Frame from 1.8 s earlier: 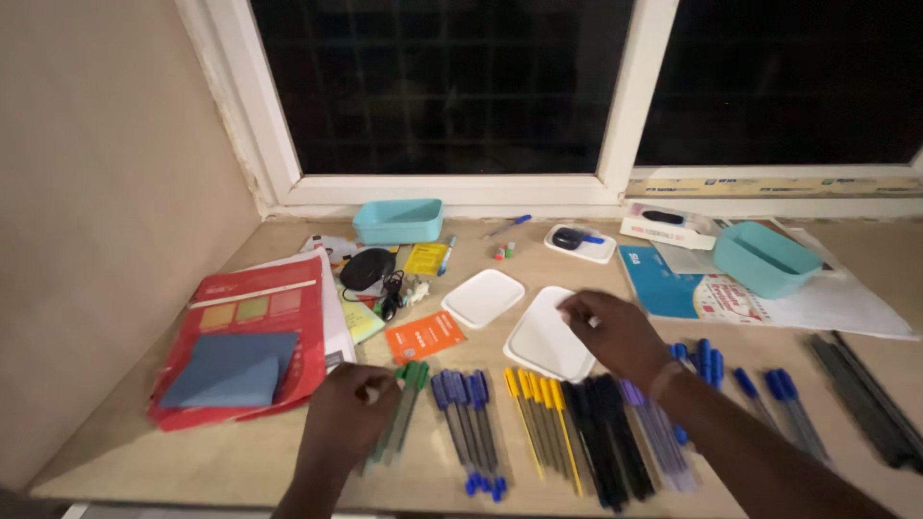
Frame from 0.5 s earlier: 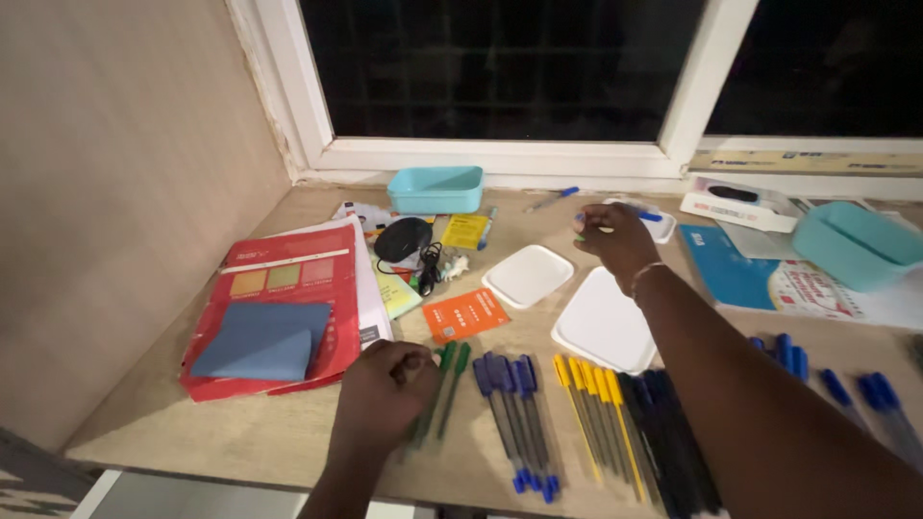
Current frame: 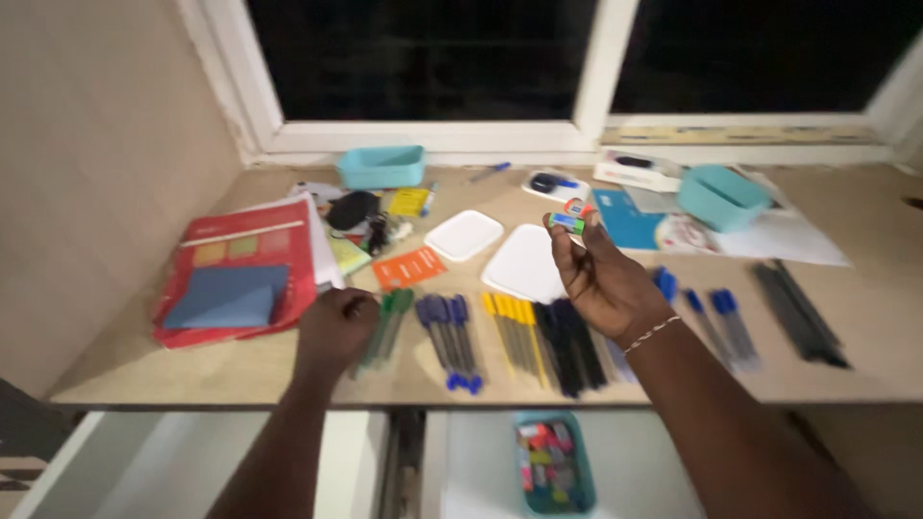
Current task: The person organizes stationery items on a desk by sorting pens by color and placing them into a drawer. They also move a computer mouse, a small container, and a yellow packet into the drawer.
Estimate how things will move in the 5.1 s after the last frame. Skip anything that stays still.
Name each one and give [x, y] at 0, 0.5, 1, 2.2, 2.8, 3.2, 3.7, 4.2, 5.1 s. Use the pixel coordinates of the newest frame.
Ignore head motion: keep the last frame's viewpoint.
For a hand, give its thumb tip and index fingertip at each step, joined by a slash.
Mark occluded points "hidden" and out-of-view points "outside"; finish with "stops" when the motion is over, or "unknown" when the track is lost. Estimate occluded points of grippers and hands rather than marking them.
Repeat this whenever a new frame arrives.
pair of small colorful erasers: [568, 218] [666, 326] [676, 437] outside [603, 518] [598, 510] hidden hidden hidden
teal container filled with erasers: [552, 461] [552, 461] [550, 461] [579, 515] outside [580, 514] [580, 513] [577, 514] [573, 508]
left hand: [367, 300]/[369, 296] [355, 318]/[349, 310] [586, 491]/[583, 475] outside/[540, 518] outside/[567, 516] outside outside outside/[555, 514] outside/[547, 504]
right hand: [590, 216]/[564, 220] [677, 328]/[666, 300] [684, 434]/[671, 400] outside/[584, 497] outside/[610, 489] [597, 518]/[599, 480] outside/[587, 510] outside outside/[607, 462]

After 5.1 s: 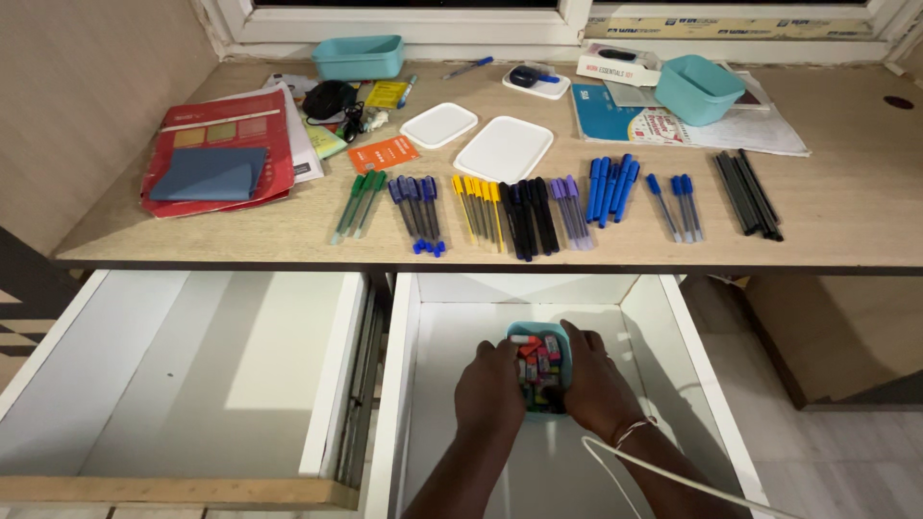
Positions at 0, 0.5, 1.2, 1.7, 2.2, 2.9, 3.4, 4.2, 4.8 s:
teal container filled with erasers: [539, 369] [542, 377] [548, 380] [549, 381] [547, 381] [550, 338] stops
left hand: [510, 365]/[510, 351] [511, 379]/[509, 366] [519, 380]/[513, 350] [520, 371]/[518, 354] [520, 367]/[518, 352] [521, 344]/[514, 322] [507, 337]/[501, 307] [540, 137]/[522, 111] [478, 79]/[477, 60]
right hand: [558, 389]/[567, 321] [551, 382]/[566, 336] [555, 377]/[550, 352] [568, 363]/[565, 343] [572, 365]/[564, 356] [586, 213]/[600, 166] [600, 191]/[631, 153] [583, 201]/[624, 166] [589, 234]/[628, 197]

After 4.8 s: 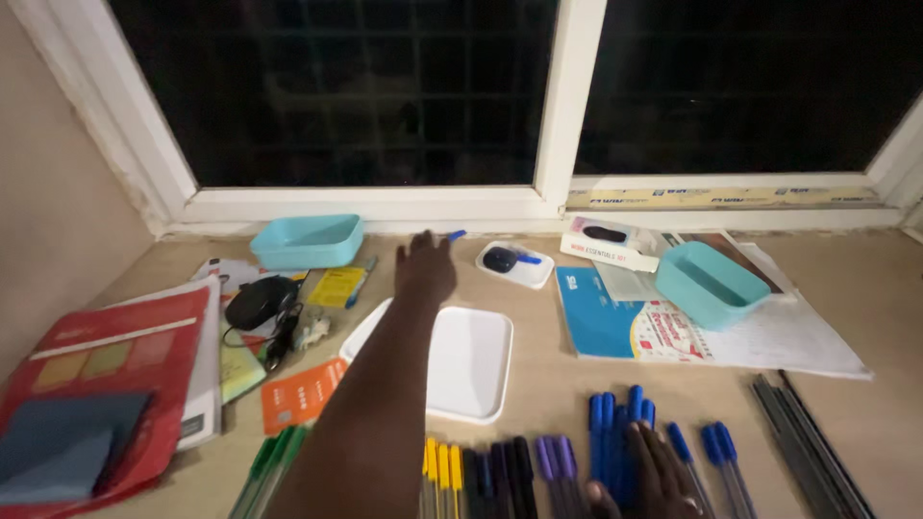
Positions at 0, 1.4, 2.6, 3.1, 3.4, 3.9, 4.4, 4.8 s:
clear pen with blue cap: [444, 238] [638, 467] [388, 499] stops
left hand: [444, 258]/[443, 234] outside outside/[475, 470] outside/[475, 479] stops
right hand: [592, 481]/[640, 427] [649, 491]/[634, 465] [737, 510]/[735, 456] [705, 491]/[714, 437] [701, 488]/[715, 431] [675, 508]/[677, 452] [683, 517]/[709, 443] outside/[624, 470]

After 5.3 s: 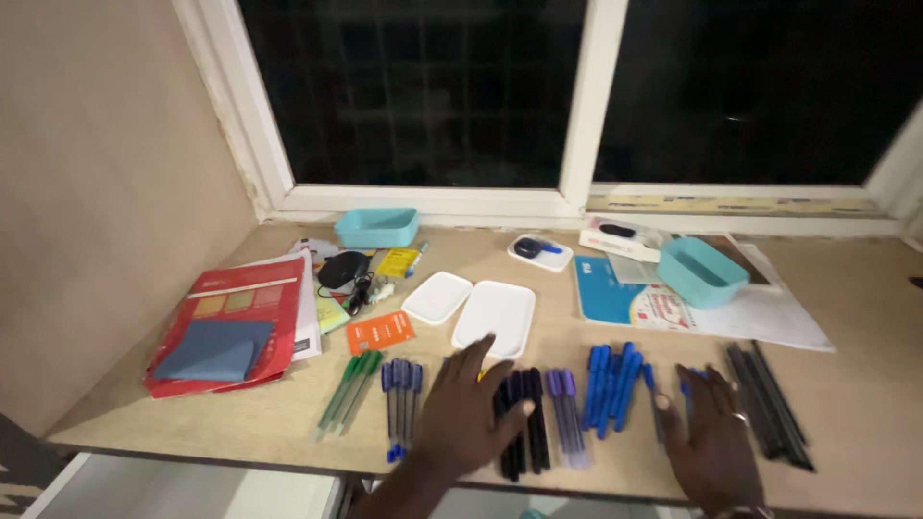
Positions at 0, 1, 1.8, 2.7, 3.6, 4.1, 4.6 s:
dark blue earbuds case: [528, 248] hidden [472, 240] [306, 355] [330, 351] stops
light blue and white pen: [415, 259] [415, 259] [415, 259] [415, 259] [415, 259] [415, 259] [434, 256]
left hand: [526, 405]/[504, 359] [538, 272]/[541, 248] [477, 252]/[476, 221] [300, 372]/[322, 352] [307, 371]/[312, 322] [311, 377]/[310, 328] [309, 364]/[303, 326]
right hand: [662, 399]/[683, 365] [658, 403]/[684, 365] [664, 401]/[689, 364] [683, 398]/[701, 381] [653, 377]/[664, 344] [427, 271]/[419, 253] [445, 267]/[444, 265]

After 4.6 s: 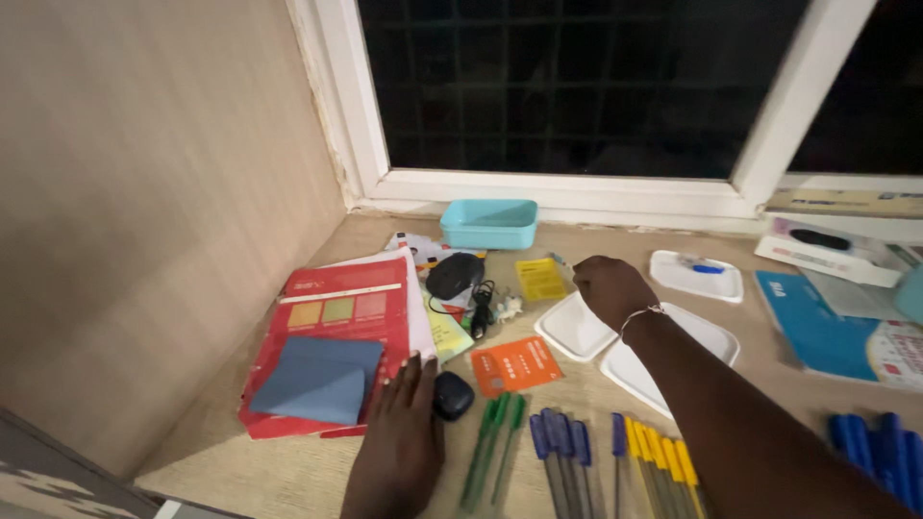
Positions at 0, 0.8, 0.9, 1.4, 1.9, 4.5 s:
large white lid: [671, 358] [707, 375] stops
light blue and white pen: [565, 270] [847, 376] [879, 388] outside outside outside
left hand: [435, 414]/[426, 362] [443, 411]/[444, 368] [443, 412]/[444, 367] [443, 408]/[442, 364] [442, 407]/[441, 365] outside
right hand: [581, 285]/[578, 281] outside outside outside outside outside

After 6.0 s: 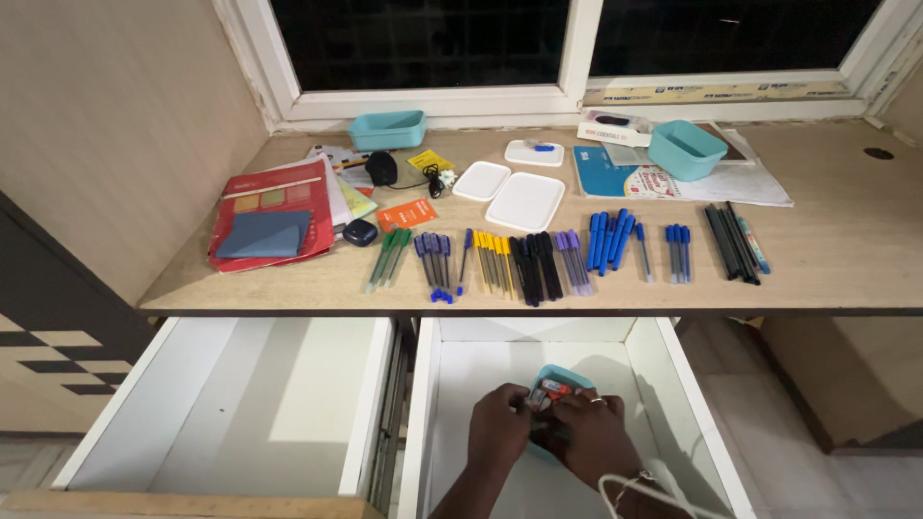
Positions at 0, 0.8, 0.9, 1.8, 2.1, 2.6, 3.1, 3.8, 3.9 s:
stack of red booklet, papers and blue cloth: [274, 215] [274, 215] [274, 215] [272, 202] [263, 212] [283, 215] [316, 192] [272, 197] [258, 196]
left hand: [523, 402]/[523, 393] [525, 404]/[524, 396] [524, 403]/[520, 393] [307, 241]/[302, 238] [224, 230]/[201, 233] [276, 244]/[217, 243] [315, 216]/[296, 210] [227, 217]/[198, 221] [208, 214]/[179, 193]
right hand: [541, 438]/[540, 415] [553, 375]/[556, 363] [552, 324]/[556, 310] [553, 253]/[556, 233] [557, 252]/[566, 245] [556, 248]/[563, 236] [570, 260]/[575, 250] [573, 268]/[579, 253] [571, 261]/[577, 248]

